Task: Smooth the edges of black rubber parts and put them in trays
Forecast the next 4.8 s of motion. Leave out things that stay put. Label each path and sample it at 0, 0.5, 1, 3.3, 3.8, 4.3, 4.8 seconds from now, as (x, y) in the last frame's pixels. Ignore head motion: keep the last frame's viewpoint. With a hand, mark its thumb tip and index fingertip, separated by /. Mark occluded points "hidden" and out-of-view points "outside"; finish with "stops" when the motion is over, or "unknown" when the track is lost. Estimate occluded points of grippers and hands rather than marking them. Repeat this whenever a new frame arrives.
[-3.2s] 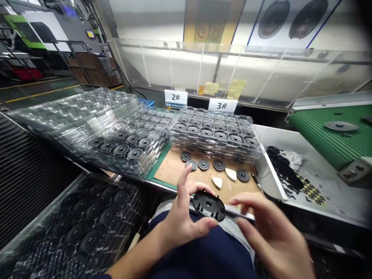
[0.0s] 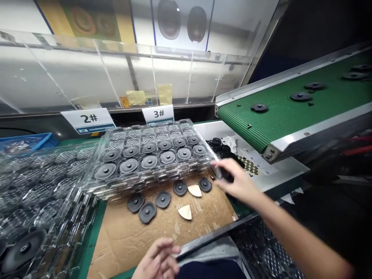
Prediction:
black rubber disc: (222, 172) (185, 238) (150, 207) (150, 233) (146, 224) (144, 214) (140, 231)
cream wedge-shaped sponge: (185, 212) (185, 212) (185, 215) (146, 206) (177, 215) (169, 207) (160, 198)
right hand: (216, 177)/(213, 162) (180, 252)/(177, 215) (186, 217)/(181, 207) (154, 207)/(143, 206) (175, 213)/(170, 210) (142, 222)/(130, 219) (165, 198)/(154, 195)

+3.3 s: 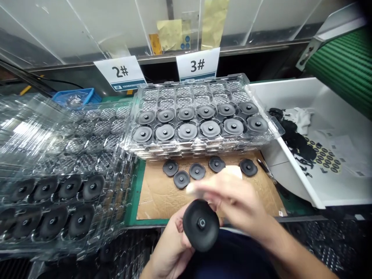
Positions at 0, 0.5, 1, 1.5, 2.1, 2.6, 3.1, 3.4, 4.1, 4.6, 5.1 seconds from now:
black rubber disc: (201, 225) (194, 210) (191, 197) (192, 224) (187, 212) (189, 214) (193, 202) (187, 205) (184, 202) (203, 217) (198, 218)
cream wedge-shaped sponge: (193, 188) (218, 197) (214, 191) (208, 182) (214, 203) (215, 203) (188, 207) (210, 190) (194, 224) (203, 192) (191, 182)
left hand: (204, 239)/(206, 200) (183, 219)/(195, 190) (185, 223)/(191, 189) (176, 238)/(195, 194) (168, 223)/(188, 189) (173, 226)/(189, 191) (186, 222)/(192, 191) (178, 213)/(184, 186) (181, 208)/(184, 184) (194, 225)/(201, 191) (189, 222)/(197, 195)
right hand: (209, 199)/(193, 193) (221, 198)/(212, 191) (196, 217)/(180, 208) (220, 187)/(205, 181) (214, 200)/(207, 197) (213, 198)/(206, 193) (214, 220)/(193, 218) (214, 192)/(204, 188) (193, 220)/(176, 217) (219, 216)/(202, 204) (208, 192)/(192, 188)

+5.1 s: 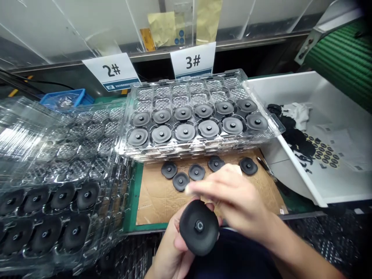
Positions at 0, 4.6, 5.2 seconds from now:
black rubber disc: (199, 227) (241, 89) (241, 89)
black rubber disc: hidden outside (217, 226)
cream wedge-shaped sponge: (191, 189) (228, 193) (228, 193)
right hand: (209, 200)/(191, 196) (237, 236)/(214, 265) (230, 214)/(202, 220)

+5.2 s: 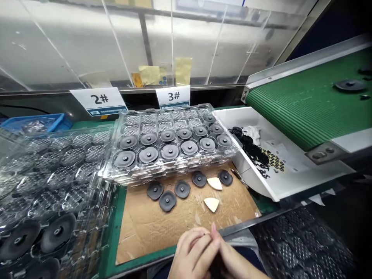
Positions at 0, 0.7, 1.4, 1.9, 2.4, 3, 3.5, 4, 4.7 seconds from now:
black rubber disc: (202, 230) (185, 200) (204, 213) (192, 209) (182, 206) (188, 205) (186, 207) (188, 212) (179, 211)
cream wedge-shaped sponge: (212, 204) (198, 187) (199, 191) (197, 186) (203, 212) (184, 205) (190, 208) (197, 209) (190, 223)
left hand: (215, 272)/(215, 242) (177, 205)/(180, 190) (196, 214)/(199, 196) unknown
right hand: (212, 219)/(190, 233) (201, 194)/(194, 187) (214, 209)/(200, 205) (205, 195)/(194, 191) (205, 221)/(199, 208) (196, 207)/(186, 201) (194, 212)/(182, 210) (209, 222)/(197, 213) (199, 218)/(188, 216)

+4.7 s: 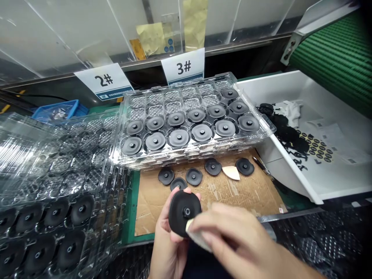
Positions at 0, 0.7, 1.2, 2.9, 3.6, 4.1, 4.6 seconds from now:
black rubber disc: (185, 213) (187, 205) (195, 217) (197, 239) (189, 208) (193, 224) (198, 245)
cream wedge-shaped sponge: (198, 234) (184, 208) (211, 227) (183, 216) (174, 221) (212, 234) (187, 237)
left hand: (186, 219)/(177, 191) (184, 212)/(182, 187) (189, 219)/(189, 196) (181, 238)/(197, 215) (181, 222)/(185, 195) (185, 227)/(190, 198) (199, 231)/(204, 217)
right hand: (210, 227)/(196, 224) (206, 211)/(191, 196) (213, 227)/(198, 226) (205, 223)/(187, 225) (202, 228)/(187, 221) (212, 231)/(198, 230) (203, 237)/(185, 237)

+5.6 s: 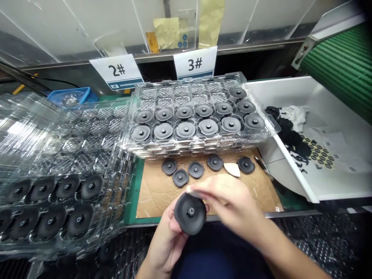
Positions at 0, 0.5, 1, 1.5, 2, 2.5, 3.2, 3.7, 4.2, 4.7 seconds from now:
black rubber disc: (190, 213) (189, 192) (180, 195) (187, 198) (200, 207) (206, 209) (215, 211) (228, 241) outside outside
cream wedge-shaped sponge: (192, 190) (216, 194) (178, 242) (193, 222) (204, 189) (190, 194) (218, 190) (221, 192) stops
left hand: (177, 224)/(189, 193) (176, 195)/(185, 184) (182, 197)/(172, 173) (190, 203)/(184, 179) (190, 214)/(194, 182) unknown
right hand: (206, 197)/(193, 192) (217, 193)/(209, 188) (198, 235)/(183, 237) (194, 211)/(181, 211) (218, 207)/(202, 199) (215, 200)/(199, 201) (230, 196)/(222, 195) (252, 262)/(249, 262) outside outside

